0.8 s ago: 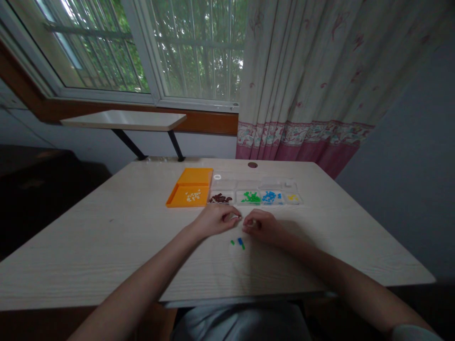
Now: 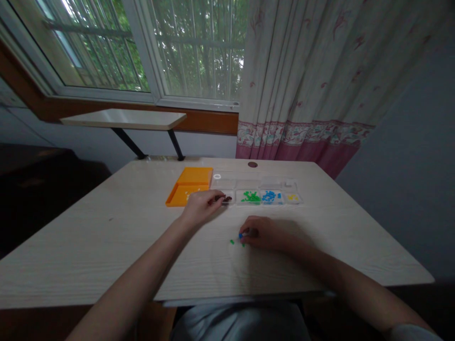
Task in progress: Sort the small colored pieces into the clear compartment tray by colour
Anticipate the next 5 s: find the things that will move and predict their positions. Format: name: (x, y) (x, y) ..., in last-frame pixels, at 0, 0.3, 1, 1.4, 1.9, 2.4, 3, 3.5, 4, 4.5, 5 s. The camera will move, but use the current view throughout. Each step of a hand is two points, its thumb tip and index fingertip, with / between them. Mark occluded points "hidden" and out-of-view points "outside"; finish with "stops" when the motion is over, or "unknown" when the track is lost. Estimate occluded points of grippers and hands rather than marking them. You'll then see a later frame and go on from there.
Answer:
small blue piece: (240, 237) (245, 225) (248, 213) (247, 213) (246, 215) (259, 203) (270, 193) hidden hidden hidden hidden
small green piece: (232, 242) (232, 242) (232, 242) (232, 242) (232, 242) (234, 241) (235, 233) (241, 222) (243, 223) (260, 203) (260, 196)
left hand: (222, 199)/(223, 197) (214, 197)/(214, 194) (244, 217)/(242, 216) (244, 216)/(243, 213) (243, 218)/(243, 215) (235, 241)/(237, 235) (230, 232)/(234, 234) (237, 223)/(239, 224) (240, 223)/(242, 224) (242, 244)/(245, 243) (242, 235)/(244, 239)
right hand: (244, 240)/(242, 235) (247, 231)/(246, 228) (251, 210)/(251, 221) (249, 211)/(250, 219) (249, 219)/(247, 214) (260, 205)/(259, 202) (274, 194)/(272, 193) (258, 211)/(255, 210) (247, 226)/(246, 226) (261, 203)/(259, 203) (263, 199)/(260, 198)

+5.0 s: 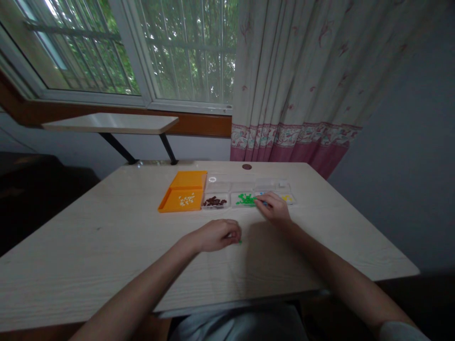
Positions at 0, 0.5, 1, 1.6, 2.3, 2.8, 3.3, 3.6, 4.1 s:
orange hinged plastic box: (183, 192) (183, 192) (183, 192) (183, 192) (183, 192) (183, 192) (182, 192) (180, 192) (164, 201)
small green piece: (240, 241) (238, 218) (238, 221) (255, 204) (254, 195) hidden hidden hidden hidden
left hand: (237, 239)/(239, 243) (235, 217)/(237, 221) (236, 219)/(237, 222) (232, 223)/(229, 225) (231, 224)/(228, 227) (198, 200)/(195, 205) (177, 182)/(171, 185) (173, 183)/(171, 186) unknown
right hand: (257, 201)/(254, 200) (252, 207)/(248, 204) (242, 224)/(240, 223) (257, 205)/(255, 204) (257, 198)/(253, 195) (257, 204)/(252, 204) (207, 214)/(202, 212) (192, 210)/(192, 210) (180, 220)/(181, 216)

